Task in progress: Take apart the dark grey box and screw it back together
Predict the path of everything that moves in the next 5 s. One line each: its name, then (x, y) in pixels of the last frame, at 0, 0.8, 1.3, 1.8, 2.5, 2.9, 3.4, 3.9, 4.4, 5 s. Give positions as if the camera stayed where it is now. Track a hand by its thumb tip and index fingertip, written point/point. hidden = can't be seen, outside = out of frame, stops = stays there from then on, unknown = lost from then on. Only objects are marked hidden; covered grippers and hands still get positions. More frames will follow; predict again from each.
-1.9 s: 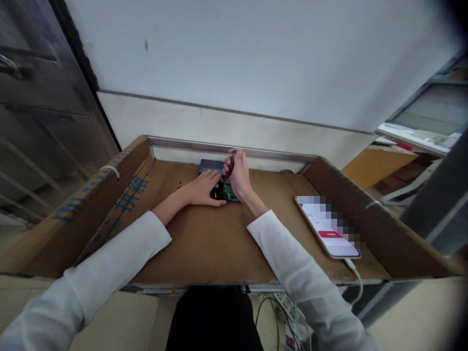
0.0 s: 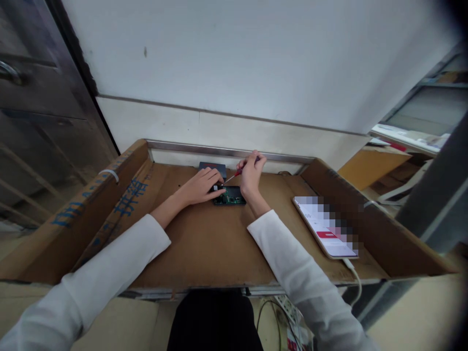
red and blue screwdriver: (239, 172) (244, 180) (246, 179) (251, 178) (245, 183) stops
tiny black screw: (223, 183) (197, 187) (182, 189) (182, 190) (182, 190) hidden hidden hidden hidden hidden
left hand: (225, 191)/(222, 185) (185, 185)/(177, 188) (183, 189)/(175, 190) (187, 168)/(179, 175) (227, 206)/(224, 187) stops
right hand: (256, 148)/(254, 156) (262, 151)/(258, 159) (262, 152)/(259, 160) (268, 151)/(264, 161) (252, 148)/(250, 166) (256, 151)/(252, 168) (259, 153)/(252, 168) (255, 151)/(249, 167) (264, 148)/(258, 164) (256, 149)/(252, 166)

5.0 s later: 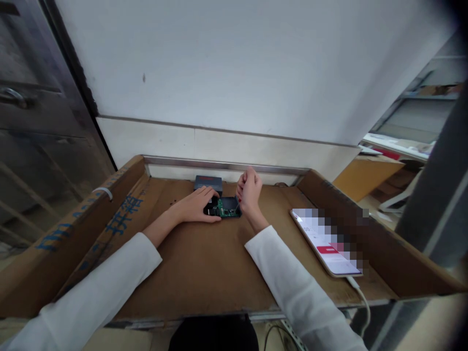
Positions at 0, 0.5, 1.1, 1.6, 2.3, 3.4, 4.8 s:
red and blue screwdriver: (241, 197) (240, 197) (237, 192) (234, 192) (236, 191) (235, 188) (237, 186)
right hand: (250, 163)/(247, 180) (251, 164)/(247, 181) (238, 165)/(242, 174) (227, 171)/(237, 178) (230, 168)/(237, 171) (239, 161)/(233, 171) (245, 160)/(234, 171)

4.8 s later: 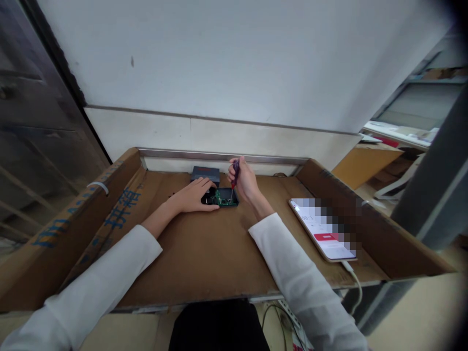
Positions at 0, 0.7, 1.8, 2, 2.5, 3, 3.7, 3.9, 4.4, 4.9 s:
right hand: (243, 150)/(232, 162) (237, 152)/(230, 162) (235, 153)/(236, 161) (239, 150)/(233, 162) (233, 154)/(232, 164) (228, 155)/(235, 164) (231, 154)/(237, 166) (232, 154)/(238, 164) (238, 154)/(232, 165) (232, 155)/(239, 164)

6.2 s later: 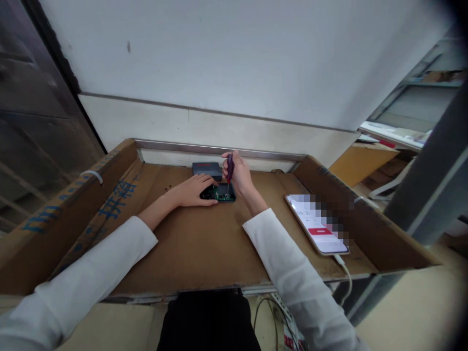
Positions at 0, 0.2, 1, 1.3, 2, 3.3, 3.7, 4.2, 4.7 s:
right hand: (236, 145)/(225, 156) (232, 145)/(231, 157) (227, 148)/(232, 157) (235, 145)/(225, 157) (233, 146)/(225, 157) (232, 146)/(228, 155) (235, 144)/(228, 155) (227, 149)/(232, 156) (229, 148)/(231, 157)

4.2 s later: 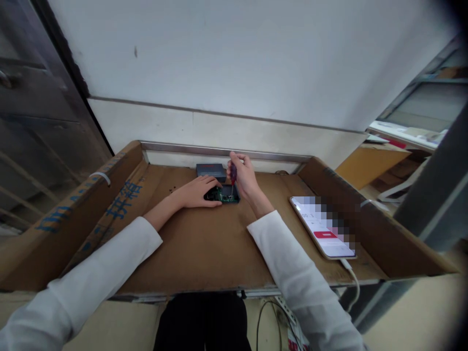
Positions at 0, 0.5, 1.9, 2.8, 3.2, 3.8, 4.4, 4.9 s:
right hand: (231, 150)/(235, 157) (233, 149)/(235, 158) (239, 146)/(236, 157) (237, 145)/(233, 160) (242, 144)/(233, 157) (238, 146)/(234, 159) (236, 146)/(238, 159) (242, 144)/(228, 158)

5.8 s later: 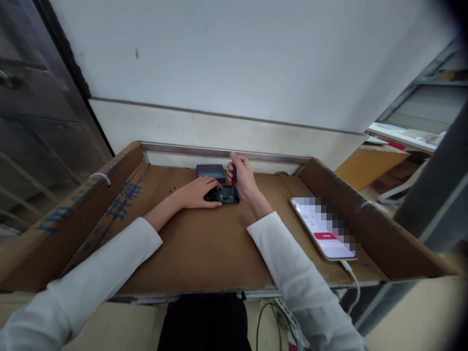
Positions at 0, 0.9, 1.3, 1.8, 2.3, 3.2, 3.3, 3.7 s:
right hand: (232, 149)/(237, 160) (237, 149)/(227, 159) (233, 149)/(235, 160) (227, 150)/(231, 160) (237, 146)/(227, 160) (232, 149)/(234, 159) stops

